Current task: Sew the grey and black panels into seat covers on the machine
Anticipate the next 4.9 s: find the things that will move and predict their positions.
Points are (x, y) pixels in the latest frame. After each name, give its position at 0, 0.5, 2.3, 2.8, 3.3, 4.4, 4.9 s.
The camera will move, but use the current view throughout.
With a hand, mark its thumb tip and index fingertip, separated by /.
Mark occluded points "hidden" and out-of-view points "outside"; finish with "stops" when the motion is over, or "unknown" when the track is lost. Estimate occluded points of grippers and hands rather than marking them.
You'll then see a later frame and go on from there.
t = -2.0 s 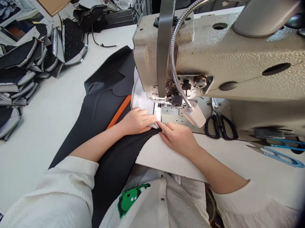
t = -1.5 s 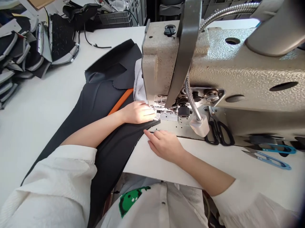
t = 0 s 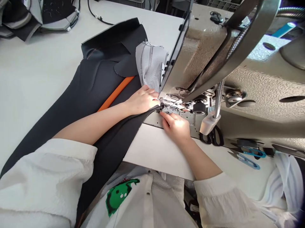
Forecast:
black seat cover with orange stripe: (102, 111) (101, 111) (63, 150) outside hidden hidden hidden
left hand: (156, 101)/(154, 104) (156, 100)/(154, 104) (26, 135)/(16, 117) unknown
right hand: (165, 118)/(161, 113) (165, 118)/(161, 113) (124, 121)/(116, 115) unknown

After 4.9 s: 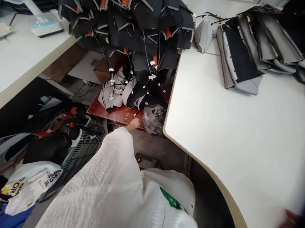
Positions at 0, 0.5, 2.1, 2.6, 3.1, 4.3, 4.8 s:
narrow grey fabric panel: hidden hidden hidden hidden (172, 90) outside outside
left hand: (142, 120)/(141, 118) (144, 110)/(142, 109) unknown

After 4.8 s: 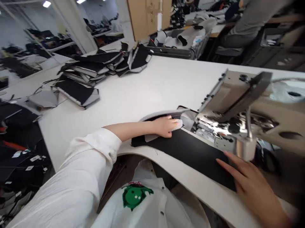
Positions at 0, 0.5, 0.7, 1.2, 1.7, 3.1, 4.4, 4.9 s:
curved black fabric panel: (188, 150) (177, 143) (186, 150) (189, 150) (190, 149) (193, 145) hidden (178, 132)
narrow grey fabric panel: (169, 126) (178, 126) (184, 131) (187, 131) (187, 131) (188, 126) hidden (188, 128)
left hand: (170, 133)/(176, 127) (168, 128)/(181, 129) (172, 133)/(186, 134) (176, 131)/(190, 133) (175, 129)/(191, 134) (184, 129)/(192, 131) unknown
right hand: (235, 172)/(217, 160) (205, 161)/(193, 150) (233, 166)/(213, 154) (200, 157)/(190, 149) (200, 159)/(189, 153) (186, 154)/(180, 146) unknown

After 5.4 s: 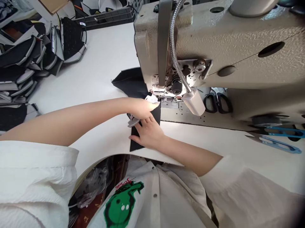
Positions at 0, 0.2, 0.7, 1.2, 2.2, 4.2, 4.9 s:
curved black fabric panel: (142, 104) (141, 101) (142, 95) (143, 89) (142, 73) hidden (127, 138)
narrow grey fabric panel: (148, 104) (150, 105) (152, 102) (153, 103) (150, 99) hidden (154, 125)
left hand: (145, 114)/(158, 101) (151, 116)/(159, 102) (149, 116)/(158, 110) (149, 107)/(148, 112) (154, 98)/(157, 100) unknown
right hand: (129, 136)/(133, 118) (125, 138)/(127, 120) (121, 137)/(121, 125) (122, 135)/(121, 125) (126, 123)/(123, 119) outside unknown

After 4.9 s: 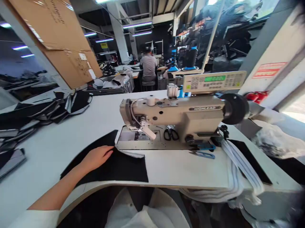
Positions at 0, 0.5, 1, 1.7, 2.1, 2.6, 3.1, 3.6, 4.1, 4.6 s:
curved black fabric panel: (107, 165) (105, 166) (122, 164) (124, 172) (124, 171) (125, 175) (129, 175) (129, 180) (129, 178) (130, 176)
narrow grey fabric panel: (130, 153) hidden hidden (162, 156) (161, 156) (160, 156) (165, 154) (166, 159) stops
rounded grey fabric panel: outside (94, 148) (115, 145) (123, 149) (123, 148) (115, 144) (117, 144) (117, 143) (118, 141) (119, 140)
left hand: (111, 152)/(114, 149) (93, 157)/(102, 152) (105, 141)/(107, 143) (113, 144)/(114, 146) (111, 145)/(114, 146) (122, 149)/(126, 140) (121, 151)/(128, 142) (127, 151)/(131, 143) (128, 153)/(134, 140) (129, 150)/(134, 139)

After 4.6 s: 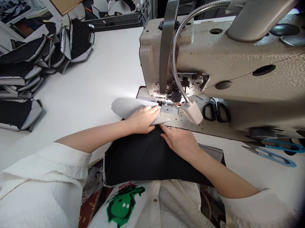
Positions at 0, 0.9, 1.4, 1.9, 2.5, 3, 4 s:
curved black fabric panel: (152, 157) (152, 156) (152, 140) (153, 141) (152, 135) (148, 130) (144, 123)
narrow grey fabric panel: (212, 154) (214, 155) (211, 143) (192, 157) (181, 150) (175, 148) (164, 142)
rounded grey fabric panel: (138, 110) (140, 110) (140, 95) (138, 89) (140, 82) (143, 83) (151, 77)
left hand: (152, 125)/(159, 111) (147, 123)/(158, 114) (146, 108)/(157, 108) (153, 113)/(159, 114) (156, 110)/(160, 112) (154, 107)/(159, 110) (155, 102)/(158, 106)
right hand: (163, 135)/(161, 127) (164, 133)/(165, 130) (163, 125)/(164, 122) (168, 128)/(159, 125) (168, 124)/(159, 122) (165, 123)/(157, 119) (160, 119)/(154, 112)

